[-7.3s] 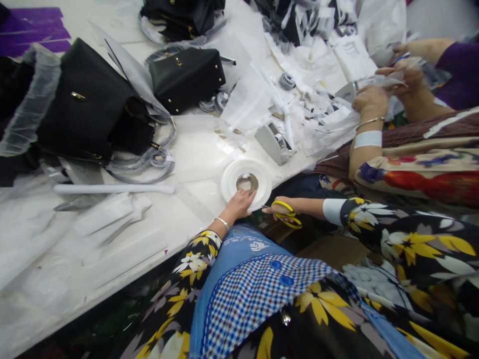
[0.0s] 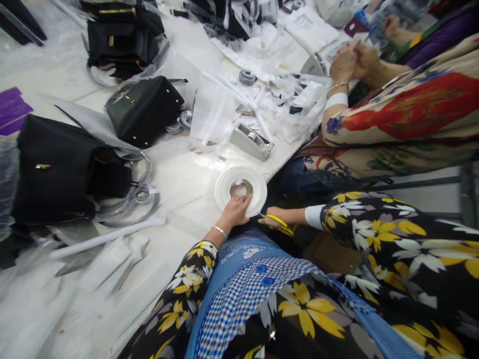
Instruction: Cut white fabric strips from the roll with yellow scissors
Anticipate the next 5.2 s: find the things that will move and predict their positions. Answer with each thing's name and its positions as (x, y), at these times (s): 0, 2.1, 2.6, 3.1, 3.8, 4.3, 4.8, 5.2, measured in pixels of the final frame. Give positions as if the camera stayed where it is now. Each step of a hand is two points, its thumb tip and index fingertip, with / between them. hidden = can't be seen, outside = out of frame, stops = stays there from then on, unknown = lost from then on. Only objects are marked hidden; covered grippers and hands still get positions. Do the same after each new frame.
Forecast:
yellow-handled scissors: (275, 221) (271, 229) hidden hidden (269, 186) (235, 160) (237, 159) (238, 158)
right hand: (262, 217)/(264, 214) (257, 226)/(268, 233) unknown

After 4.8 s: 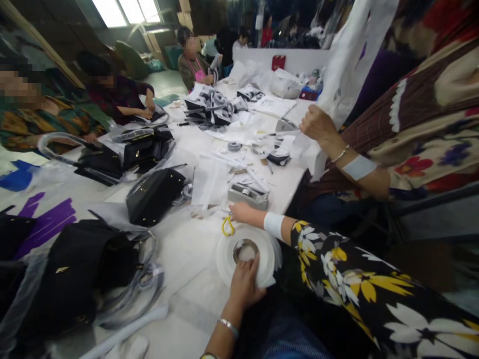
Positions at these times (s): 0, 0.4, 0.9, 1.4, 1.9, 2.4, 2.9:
bundle of white fabric strips: hidden (277, 251) (278, 254) (280, 235) (269, 208) (255, 193) (209, 244)
left hand: (262, 292)/(259, 256) (261, 289)/(260, 255) (262, 288)/(260, 255) (261, 288)/(260, 256) (260, 243)/(257, 226) (241, 198)/(250, 189) (199, 211)/(206, 200)

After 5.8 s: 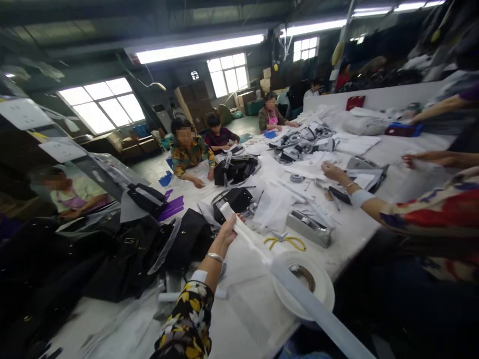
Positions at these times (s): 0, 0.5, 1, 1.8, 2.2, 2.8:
bundle of white fabric strips: (288, 277) (271, 253) (325, 288) (355, 328) (371, 336) (392, 346)
left hand: (237, 213)/(239, 215) (265, 214)/(271, 220) (343, 276)/(338, 299) (391, 323)/(382, 347) (412, 349)/outside (426, 319)/(405, 340)

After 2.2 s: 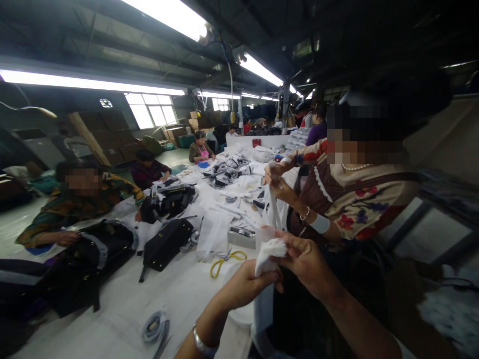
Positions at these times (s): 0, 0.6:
bundle of white fabric strips: (266, 279) (277, 280)
left hand: (280, 273)/(283, 289) (282, 253)/(283, 274)
right hand: (268, 256)/(263, 235) (292, 255)/(283, 222)

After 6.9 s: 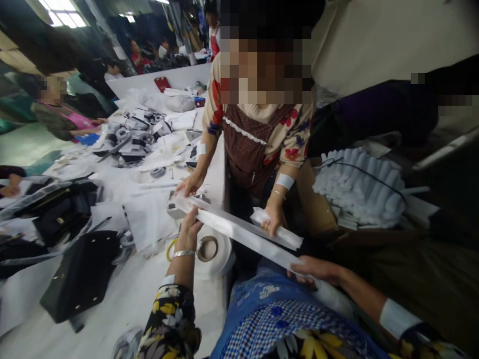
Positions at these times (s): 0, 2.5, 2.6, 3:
bundle of white fabric strips: (251, 239) (256, 228) (259, 224) (259, 211)
left hand: (197, 204)/(198, 199) (208, 182)/(211, 181) unknown
right hand: (289, 265)/(289, 276) (285, 246)/(277, 260) (283, 240)/(275, 251) (265, 215)/(257, 221)

